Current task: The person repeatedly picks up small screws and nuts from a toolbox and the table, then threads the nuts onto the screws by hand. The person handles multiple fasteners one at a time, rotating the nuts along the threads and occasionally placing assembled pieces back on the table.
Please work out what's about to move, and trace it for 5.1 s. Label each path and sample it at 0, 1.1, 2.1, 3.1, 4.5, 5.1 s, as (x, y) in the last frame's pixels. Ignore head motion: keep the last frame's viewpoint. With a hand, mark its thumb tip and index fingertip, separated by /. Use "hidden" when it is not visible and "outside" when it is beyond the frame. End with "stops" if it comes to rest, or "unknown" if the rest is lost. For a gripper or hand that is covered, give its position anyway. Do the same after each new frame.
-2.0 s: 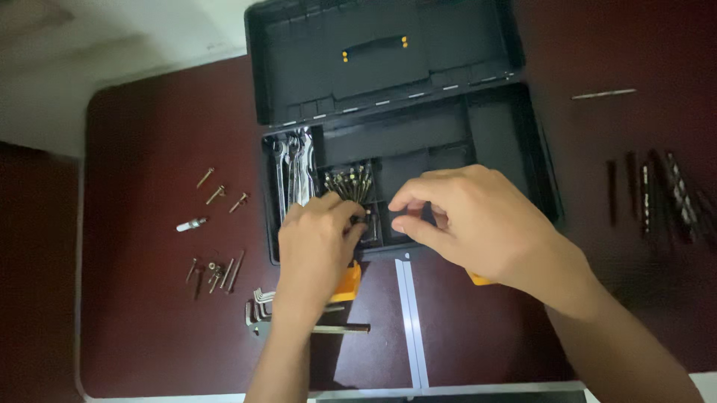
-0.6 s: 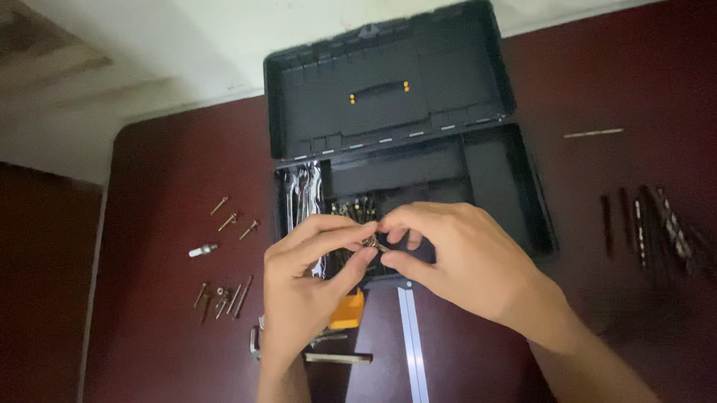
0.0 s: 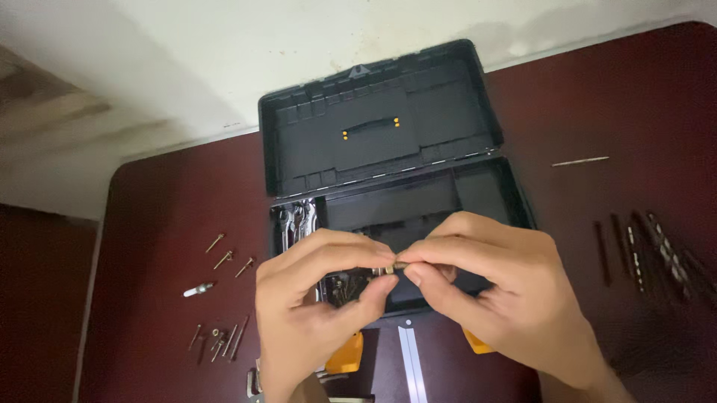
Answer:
brass-colored bolt: (392, 268) (396, 280) (404, 291) hidden (411, 276) (428, 268)
brass-colored hex nut: (389, 269) (393, 280) hidden hidden (417, 275) (404, 265)
left hand: (395, 283)/(383, 252) (399, 315)/(376, 262) (405, 299)/(387, 284) (394, 287)/(401, 274) (401, 274)/(390, 253) (395, 260)/(395, 260)
right hand: (413, 269)/(406, 254) (417, 280)/(421, 264) (415, 286)/(416, 276) (429, 296)/(417, 270) (429, 286)/(432, 255) (407, 279)/(423, 240)

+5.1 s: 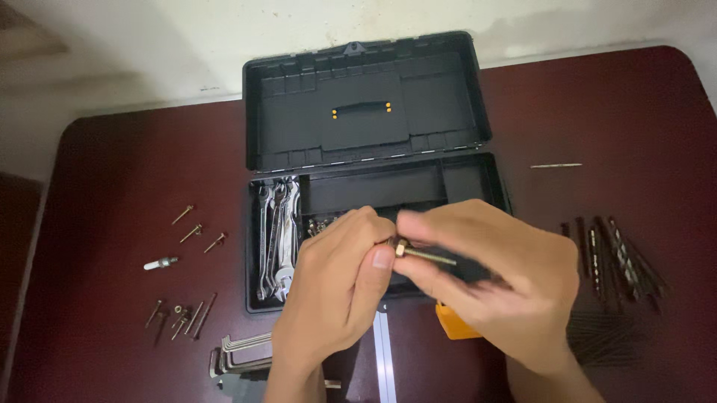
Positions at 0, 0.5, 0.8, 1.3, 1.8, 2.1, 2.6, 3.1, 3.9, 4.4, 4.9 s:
brass-colored bolt: (423, 254) (410, 256) (410, 254) (410, 250) (409, 244) (406, 243) (401, 241) (402, 240) (403, 238) (400, 228) (397, 227)
brass-colored hex nut: (401, 249) (399, 253) (399, 251) (387, 247) (390, 244) (390, 242) (386, 240) (388, 240) (388, 237) (390, 227) (388, 225)
left hand: (391, 244)/(389, 244) (387, 245)/(381, 263) (380, 242)/(369, 266) (374, 233)/(366, 261) (371, 233)/(364, 259) (374, 232)/(361, 257) (369, 230)/(360, 253) (373, 226)/(363, 251) (369, 226)/(364, 250) (372, 218)/(363, 243) (368, 213)/(362, 238)
right hand: (403, 263)/(423, 224) (392, 255)/(410, 228) (391, 264)/(397, 230) (392, 272)/(405, 218) (391, 254)/(394, 221) (390, 250)/(396, 220) (396, 265)/(403, 225) (391, 250)/(398, 214) (384, 246)/(390, 215) (390, 238)/(394, 212) (388, 239)/(389, 208)

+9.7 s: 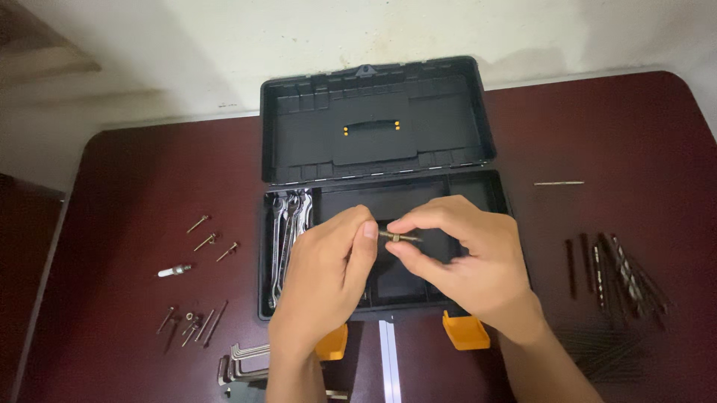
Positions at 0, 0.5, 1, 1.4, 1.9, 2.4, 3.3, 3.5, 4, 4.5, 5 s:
left hand: (370, 222)/(360, 241) (371, 223)/(360, 244) (366, 222)/(356, 245) (367, 224)/(357, 244) (367, 222)/(357, 243) (368, 222)/(355, 242) (364, 220)/(352, 242) (363, 218)/(352, 242) (361, 219)/(349, 242) stops
right hand: (392, 249)/(399, 221) (392, 249)/(399, 225) (392, 261)/(399, 211) (390, 257)/(399, 225) (389, 257)/(397, 214) (389, 248)/(395, 226) (389, 245)/(393, 222) (387, 261)/(392, 208) (388, 248)/(388, 212) (390, 242)/(392, 217) (390, 249)/(392, 222)

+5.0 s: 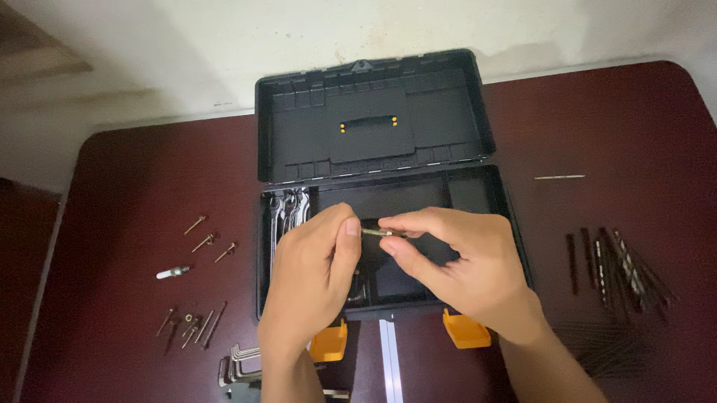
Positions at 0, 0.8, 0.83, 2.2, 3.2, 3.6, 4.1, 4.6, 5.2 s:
brass-colored bolt: (378, 233) (378, 232) (378, 232) (376, 232) (371, 230) (368, 229) (371, 226) (352, 216) (365, 242)
left hand: (354, 218)/(342, 242) (355, 219)/(343, 241) (355, 218)/(342, 241) (352, 218)/(341, 241) (349, 216)/(337, 241) (346, 214)/(334, 238) (352, 216)/(350, 218) (353, 222)/(348, 209) (363, 245)/(366, 227)
right hand: (386, 247)/(389, 219) (386, 248)/(391, 220) (386, 250)/(391, 215) (383, 257)/(391, 210) (382, 256)/(391, 202) (388, 242)/(393, 224) (388, 248)/(392, 225) (391, 243)/(390, 218) (385, 246)/(387, 219)

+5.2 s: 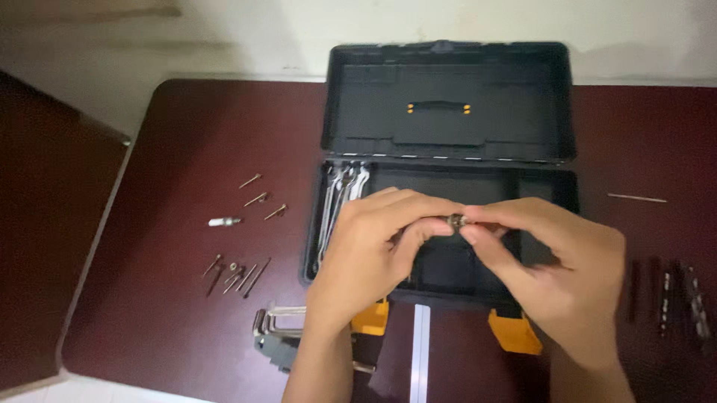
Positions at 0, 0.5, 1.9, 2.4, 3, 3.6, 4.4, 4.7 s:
brass-colored bolt: (453, 221) (312, 220) (213, 204) (213, 203) (215, 203) (218, 203) (224, 205) (224, 205)
brass-colored hex nut: (463, 222) (427, 231) (234, 198) (229, 199) (224, 199) (227, 199) stops
left hand: (450, 223)/(457, 205) (311, 232)/(300, 215) (202, 207)/(202, 201) (202, 205)/(201, 200) (205, 206)/(203, 200) (202, 201)/(195, 192) (382, 215)/(387, 203) (401, 219)/(405, 202)
right hand: (468, 229)/(478, 201) (421, 241)/(419, 212) (234, 193)/(231, 191) (229, 192)/(226, 191) (224, 191)/(223, 191) (210, 194)/(216, 191) (428, 222)/(431, 208) (449, 236)/(448, 222)

